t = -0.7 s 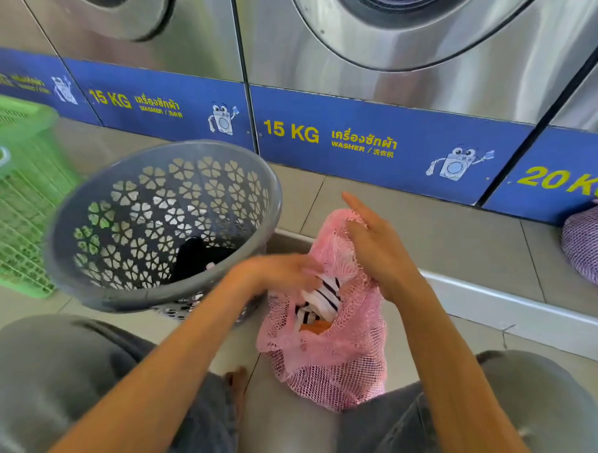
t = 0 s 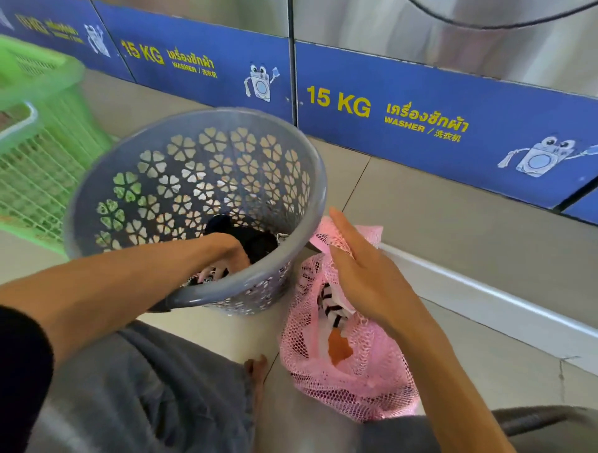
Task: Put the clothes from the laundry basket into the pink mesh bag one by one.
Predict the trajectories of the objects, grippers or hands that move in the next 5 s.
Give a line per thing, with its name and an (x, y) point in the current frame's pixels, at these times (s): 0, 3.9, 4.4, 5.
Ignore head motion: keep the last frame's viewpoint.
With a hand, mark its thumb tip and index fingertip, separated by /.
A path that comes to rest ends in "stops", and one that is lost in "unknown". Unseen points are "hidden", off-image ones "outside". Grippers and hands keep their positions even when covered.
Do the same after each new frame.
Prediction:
pink mesh laundry bag: (346, 336) (396, 352) (370, 344) (369, 320)
black-and-white patterned garment: hidden hidden (259, 250) (240, 265)
left hand: (244, 283)/(231, 285) (391, 299)/(376, 299) (293, 231)/(297, 207) (282, 244)/(285, 230)
right hand: (338, 240)/(332, 204) (444, 235)/(440, 204) (382, 225)/(381, 191) (382, 216)/(386, 181)

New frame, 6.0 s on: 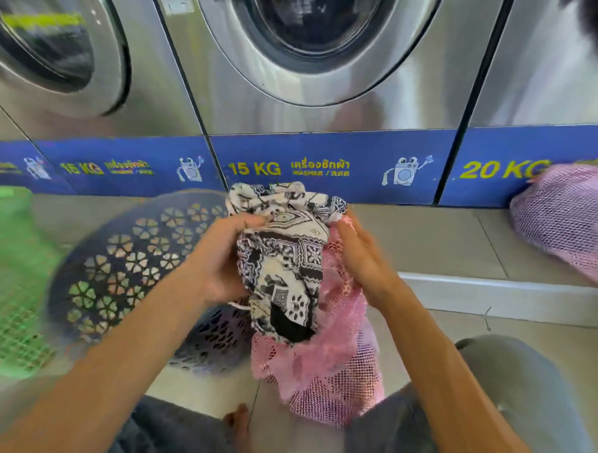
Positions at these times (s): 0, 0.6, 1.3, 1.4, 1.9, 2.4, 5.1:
pink mesh laundry bag: (322, 341) (332, 335) (341, 324) (338, 326) (326, 339) (302, 343) (347, 305)
black-and-white patterned garment: (283, 257) (331, 313) (322, 338) (325, 335) (311, 360) stops
black garment with patterned trim: (202, 292) (202, 292) (202, 292) (202, 292) (202, 292) (202, 292) (339, 331)
left hand: (270, 227)/(292, 229) (347, 304)/(351, 306) (344, 395)/(357, 371) (337, 414)/(357, 381) (298, 367)/(313, 338) (225, 256)/(240, 253) (318, 283)/(310, 277)
right hand: (341, 215)/(330, 203) (337, 240)/(327, 228) (360, 225)/(349, 214) (359, 225)/(347, 219) (334, 233)/(327, 214) (286, 240)/(281, 216) (380, 215)/(386, 186)

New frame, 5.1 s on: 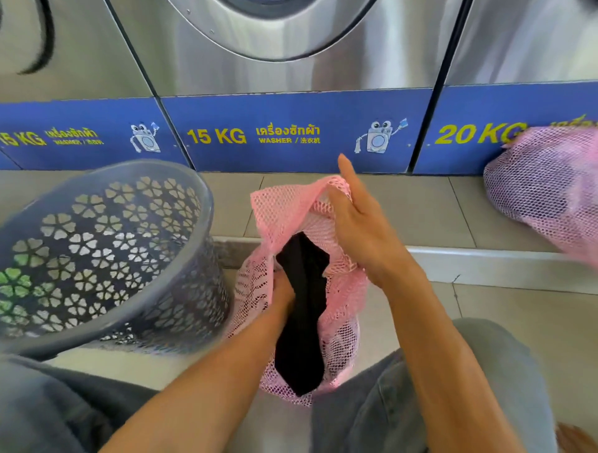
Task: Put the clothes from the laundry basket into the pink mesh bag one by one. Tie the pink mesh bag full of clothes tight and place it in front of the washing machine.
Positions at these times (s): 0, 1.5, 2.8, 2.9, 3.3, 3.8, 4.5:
pink mesh laundry bag: (299, 285) (288, 295) (267, 323) (267, 323) (270, 324) (276, 318) (272, 316)
black garment with patterned trim: (302, 308) (284, 271) (266, 293) (266, 293) (266, 293) hidden hidden
left hand: (279, 260)/(272, 253) (309, 296)/(296, 310) (324, 375)/(320, 345) (334, 376)/(325, 353) (334, 360)/(326, 358) (306, 349)/(318, 343) (330, 355)/(331, 341)
right hand: (334, 184)/(342, 150) (312, 197)/(314, 199) (278, 236)/(285, 225) (274, 238)/(282, 227) (282, 257)/(302, 233) (345, 343)/(353, 329) (327, 354)/(328, 351)

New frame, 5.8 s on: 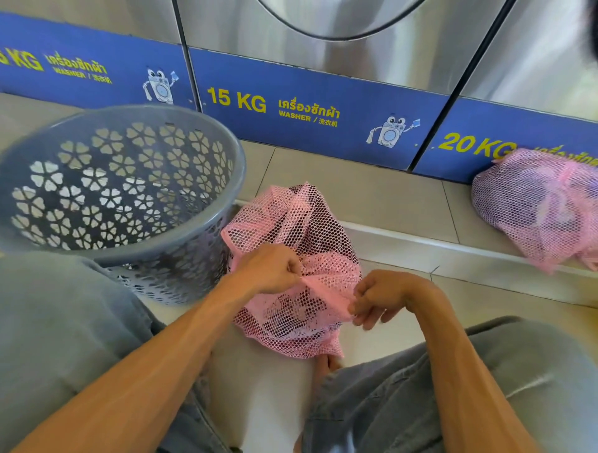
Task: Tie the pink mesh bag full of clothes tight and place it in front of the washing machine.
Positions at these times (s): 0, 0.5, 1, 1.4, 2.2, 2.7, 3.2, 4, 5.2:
pink mesh laundry bag: (292, 271) (296, 268) (305, 268) (307, 267) (308, 274) (305, 273) (307, 273) (302, 267) (325, 151)
left hand: (306, 279)/(301, 281) (307, 264)/(306, 265) (274, 228)/(274, 236) (285, 253)/(285, 257) (272, 225)/(275, 231) (299, 247)/(302, 251) (276, 261)/(272, 252) (293, 285)/(282, 292) (315, 191)/(311, 190)
right hand: (348, 310)/(352, 314) (300, 271)/(310, 272) (364, 302)/(361, 298) (283, 266)/(294, 272) (322, 280)/(327, 281) (287, 294)/(323, 245) (289, 302)/(314, 261) (310, 269)/(315, 251) (337, 166)/(332, 138)

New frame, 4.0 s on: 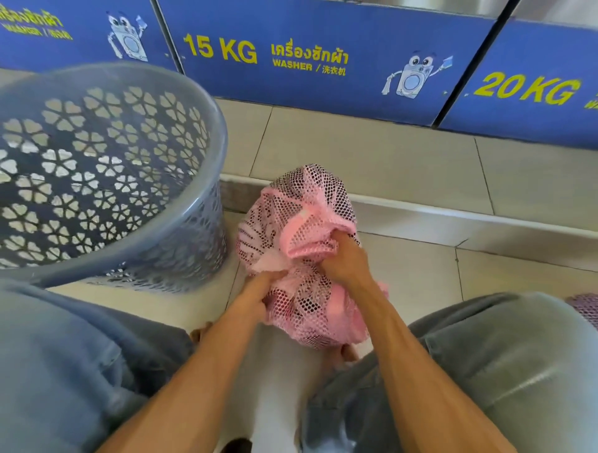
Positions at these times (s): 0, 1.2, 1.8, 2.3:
pink mesh laundry bag: (306, 254) (329, 110) (333, 104) (327, 103)
left hand: (296, 277)/(285, 282) (318, 162)/(314, 160) (308, 156)/(327, 86) (292, 139)/(316, 107)
right hand: (315, 257)/(321, 234) (345, 128)/(338, 91) (328, 166)/(365, 107) (319, 156)/(348, 111)

